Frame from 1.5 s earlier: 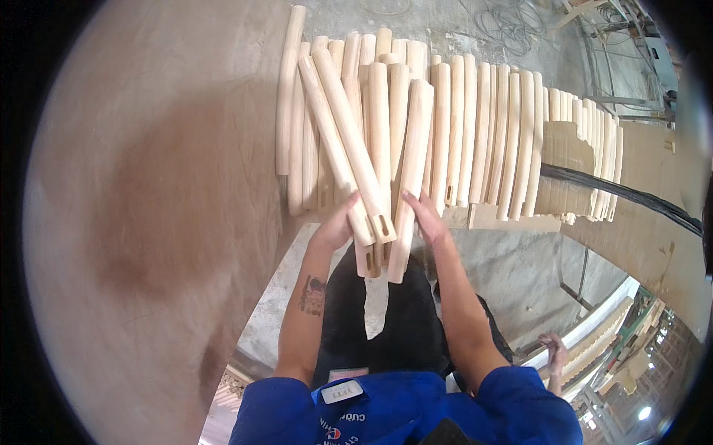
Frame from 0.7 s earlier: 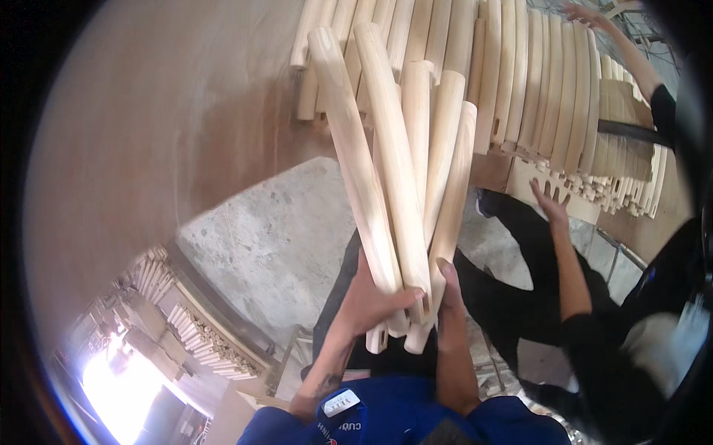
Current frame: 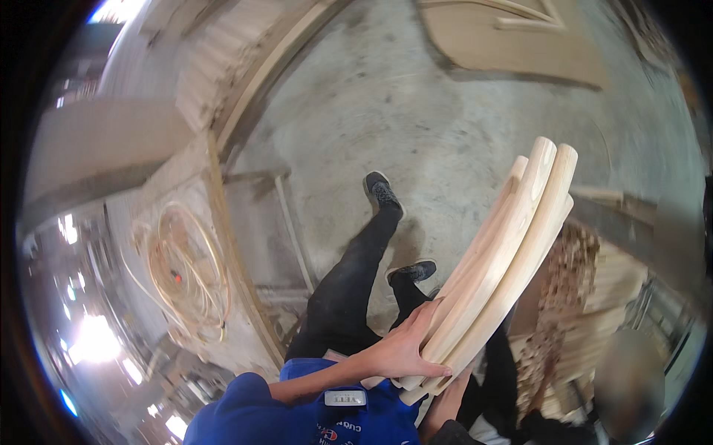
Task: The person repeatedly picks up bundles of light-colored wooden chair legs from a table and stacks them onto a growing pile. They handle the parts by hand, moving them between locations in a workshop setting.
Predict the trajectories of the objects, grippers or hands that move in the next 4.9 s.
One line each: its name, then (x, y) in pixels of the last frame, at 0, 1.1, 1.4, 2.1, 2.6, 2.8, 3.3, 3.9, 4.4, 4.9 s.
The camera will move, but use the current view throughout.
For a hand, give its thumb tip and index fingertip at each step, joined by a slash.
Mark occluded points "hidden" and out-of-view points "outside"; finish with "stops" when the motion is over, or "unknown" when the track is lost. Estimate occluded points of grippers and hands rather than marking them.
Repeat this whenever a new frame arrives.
bundle of light wooden chair legs: (499, 273) (188, 88) (194, 96) (208, 59) hidden hidden hidden hidden hidden hidden
left hand: (448, 370)/(439, 297) (179, 87)/(183, 98) (180, 101)/(185, 109) (221, 86)/(217, 96) (304, 22)/(322, 26) (300, 20)/(307, 29) (543, 71)/(540, 78) (527, 46)/(518, 44) (578, 143)/(573, 141) (597, 178)/(586, 171)
right hand: (474, 328)/(462, 301) (188, 79)/(202, 84) (185, 94)/(198, 92) (252, 37)/(252, 42) outside outside/(251, 5) (310, 104)/(310, 126) (458, 157)/(461, 167) (424, 254)/(420, 258) (570, 221)/(562, 227)

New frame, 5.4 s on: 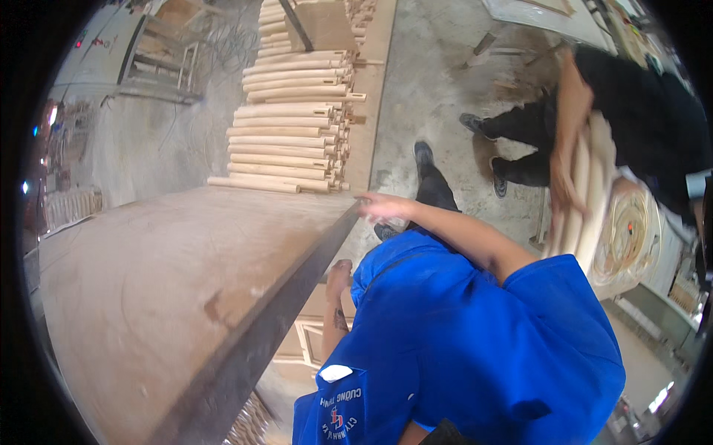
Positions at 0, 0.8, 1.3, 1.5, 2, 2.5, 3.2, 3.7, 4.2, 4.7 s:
bundle of light wooden chair legs: hidden hidden hidden (307, 150) (304, 145) (288, 138) (296, 129) (280, 133) (268, 131) (293, 123)
left hand: (355, 265)/(355, 262) (350, 150)/(353, 160) (321, 156)/(315, 179) (309, 169)/(308, 192) (308, 173)/(307, 189) (298, 148)/(308, 167) (297, 131)/(300, 155) (293, 135)/(302, 132) (282, 119)/(293, 119) (316, 102)/(320, 111)
right hand: (358, 213)/(355, 201) (354, 71)/(350, 78) (299, 103)/(298, 95) (293, 113)/(294, 106) (285, 110)/(295, 115) (278, 106)/(283, 112) (275, 114)/(278, 106) (284, 96)/(293, 103) (285, 104)/(293, 111) (315, 100)/(316, 105)

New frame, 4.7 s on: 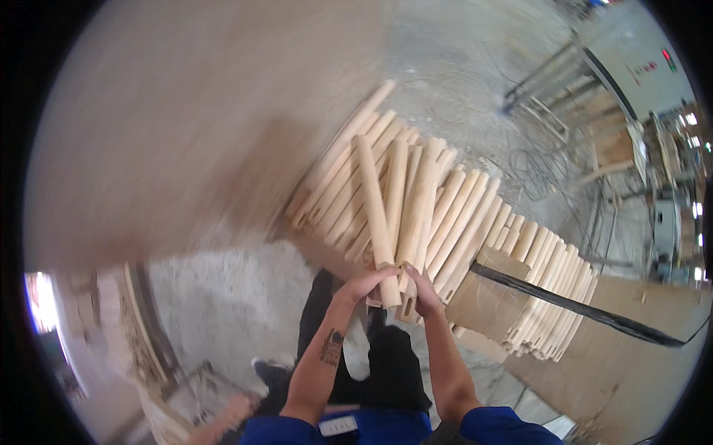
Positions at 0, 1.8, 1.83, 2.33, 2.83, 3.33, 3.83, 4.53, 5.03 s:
bundle of light wooden chair legs: (399, 222) (95, 314) (94, 316) (108, 320) (118, 318) hidden hidden hidden hidden
left hand: (398, 270)/(394, 260) (93, 319)/(101, 309) (92, 319)/(100, 310) (107, 322)/(113, 324) (130, 329)/(126, 332) (115, 328)/(121, 330) (109, 299)/(117, 302) (111, 285)/(120, 287) (114, 282)/(123, 283)
right hand: (407, 265)/(407, 256) (90, 311)/(101, 307) (89, 312)/(101, 309) (109, 320)/(112, 314) (123, 310)/(120, 308) (123, 288)/(125, 287) (121, 221)/(125, 219) (105, 298)/(107, 304) (118, 243)/(123, 242)

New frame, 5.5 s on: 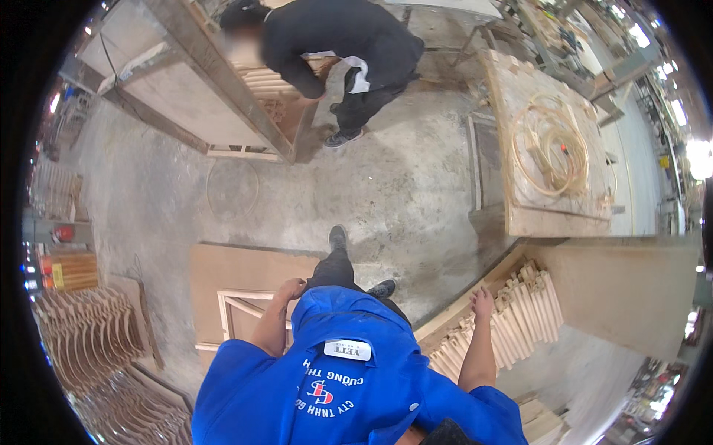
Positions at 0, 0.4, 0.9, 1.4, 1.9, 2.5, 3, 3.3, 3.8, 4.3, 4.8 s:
left hand: (315, 281)/(312, 280) (308, 217)/(307, 219) (288, 176)/(287, 175) (285, 228)/(289, 230) (272, 202)/(274, 206) (330, 114)/(332, 116) (314, 84)/(315, 89) (301, 83)/(306, 90) (283, 80)/(298, 81) (281, 78)/(286, 81) (268, 87)/(272, 101)
right hand: (476, 289)/(478, 284) (366, 222)/(367, 212) (395, 203)/(398, 197) (381, 180)/(381, 175) (325, 175)/(326, 171) (383, 240)/(387, 242) (425, 140)/(422, 146) (410, 33)/(412, 33) (280, 46)/(277, 48) (264, 55)/(266, 52) (256, 54)/(267, 58)

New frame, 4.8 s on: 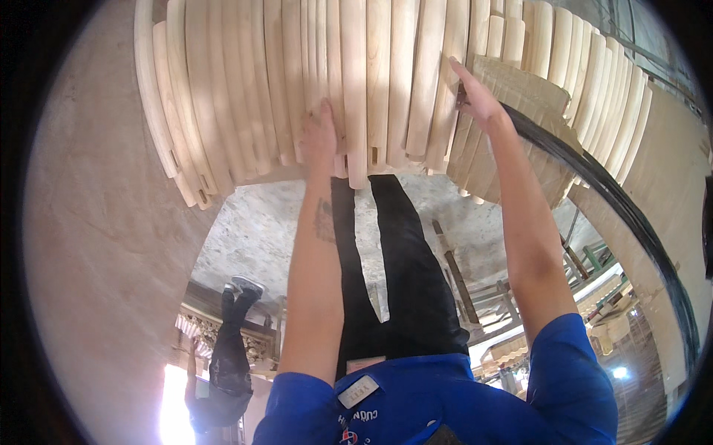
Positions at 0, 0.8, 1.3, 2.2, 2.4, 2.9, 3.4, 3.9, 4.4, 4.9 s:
bundle of light wooden chair legs: (390, 78) (389, 88) (398, 147) (385, 113) (388, 109) (394, 60) (384, 99) (387, 128) (374, 260) (292, 333)
left hand: (333, 108)/(312, 112) (398, 99)/(362, 79) (409, 99)/(404, 91) (388, 101)/(392, 96) (391, 109)/(383, 93) (406, 106)/(361, 69) (379, 153)/(362, 131) (380, 189)/(357, 150) (361, 323)/(374, 290) (286, 367)/(299, 336)
right hand: (447, 64)/(444, 76) (432, 83)/(429, 73) (436, 89)/(418, 75) (422, 95)/(418, 75) (415, 104)/(415, 73) (420, 85)/(427, 75) (404, 144)/(409, 121) (414, 164)/(401, 153) (397, 299)/(391, 283) (292, 343)/(312, 330)

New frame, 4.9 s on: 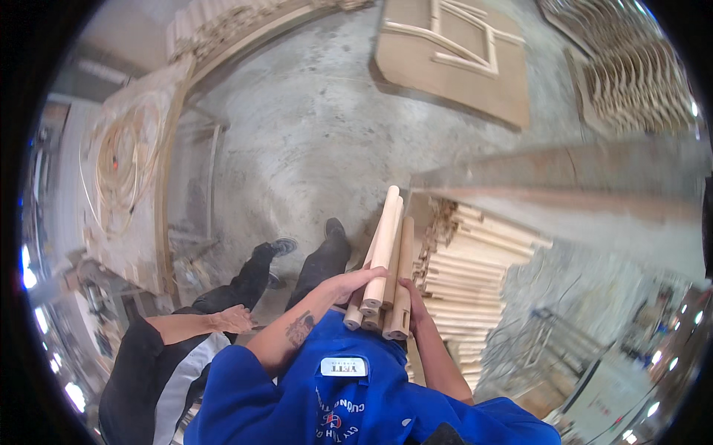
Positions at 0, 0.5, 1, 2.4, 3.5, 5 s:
bundle of light wooden chair legs: (385, 265) (349, 91) outside (208, 13) hidden hidden
left hand: (389, 272)/(385, 272) (342, 97)/(342, 111) outside (196, 31)/(190, 32) outside (410, 6)/(409, 11)
right hand: (403, 278)/(383, 282) (366, 104)/(353, 124) outside (225, 11)/(225, 3) (372, 7)/(377, 12) (382, 111)/(384, 120)

